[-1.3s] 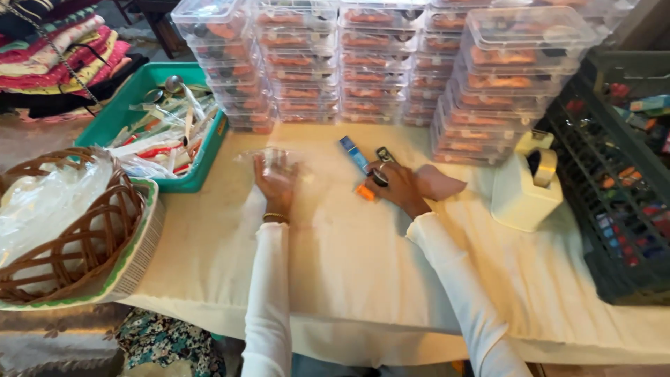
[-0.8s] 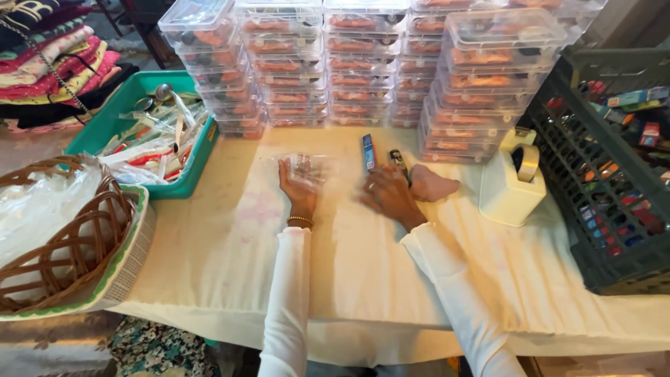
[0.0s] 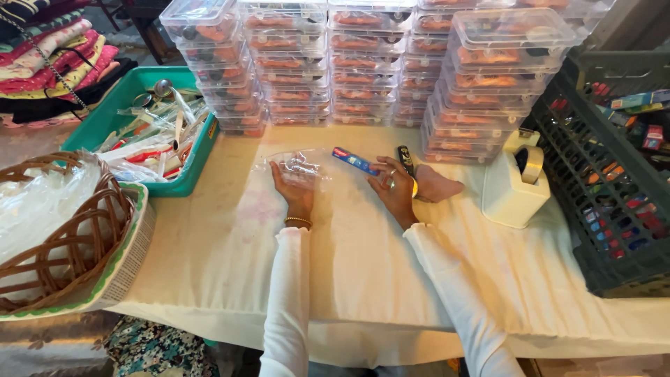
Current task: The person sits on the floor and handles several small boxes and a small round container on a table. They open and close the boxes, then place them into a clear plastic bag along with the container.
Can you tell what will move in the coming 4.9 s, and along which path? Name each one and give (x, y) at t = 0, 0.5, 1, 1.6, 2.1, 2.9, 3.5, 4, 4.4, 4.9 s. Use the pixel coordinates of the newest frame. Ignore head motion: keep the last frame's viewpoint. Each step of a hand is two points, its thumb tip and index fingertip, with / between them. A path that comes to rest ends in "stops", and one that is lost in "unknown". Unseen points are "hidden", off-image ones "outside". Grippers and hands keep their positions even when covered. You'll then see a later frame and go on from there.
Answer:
clear plastic bag: (294, 168) (291, 172) (308, 165) (329, 167) (345, 166) (366, 185) (344, 179) (349, 186) (346, 192) (343, 195)
red and blue toothpaste box: (355, 161) (366, 170) (350, 175) (349, 169) (363, 175) (373, 193) (345, 185) (351, 179) (344, 177) (340, 178)
left hand: (272, 163)/(288, 156) (265, 167)/(282, 161) (288, 160)/(304, 144) (313, 162)/(330, 150) (345, 177)/(356, 160) (344, 189)/(342, 174) (321, 176)/(308, 161) (341, 191)/(315, 160) (343, 197)/(310, 158) (344, 199)/(301, 150)
right hand: (370, 176)/(374, 166) (378, 178)/(382, 167) (365, 185)/(376, 171) (357, 186)/(372, 179) (364, 185)/(375, 168) (393, 168)/(385, 167) (359, 199)/(367, 194) (370, 193)/(371, 181) (365, 185)/(376, 165) (358, 186)/(366, 171)

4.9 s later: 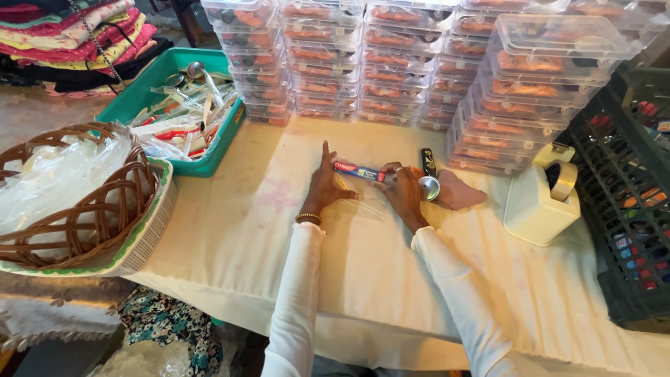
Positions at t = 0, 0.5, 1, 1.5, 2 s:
clear plastic bag: (358, 191) (360, 194) (363, 194) (350, 173) (327, 147)
red and blue toothpaste box: (359, 172) (363, 172) (363, 175) (334, 150) (308, 144)
left hand: (359, 196)/(321, 141) (353, 180)/(343, 152) (355, 187)/(354, 175) (327, 158)/(328, 154) (304, 152)/(308, 148)
right hand: (375, 184)/(384, 170) (376, 183)/(390, 171) (380, 184)/(397, 177) (395, 175)/(406, 167) (424, 164)/(426, 156)

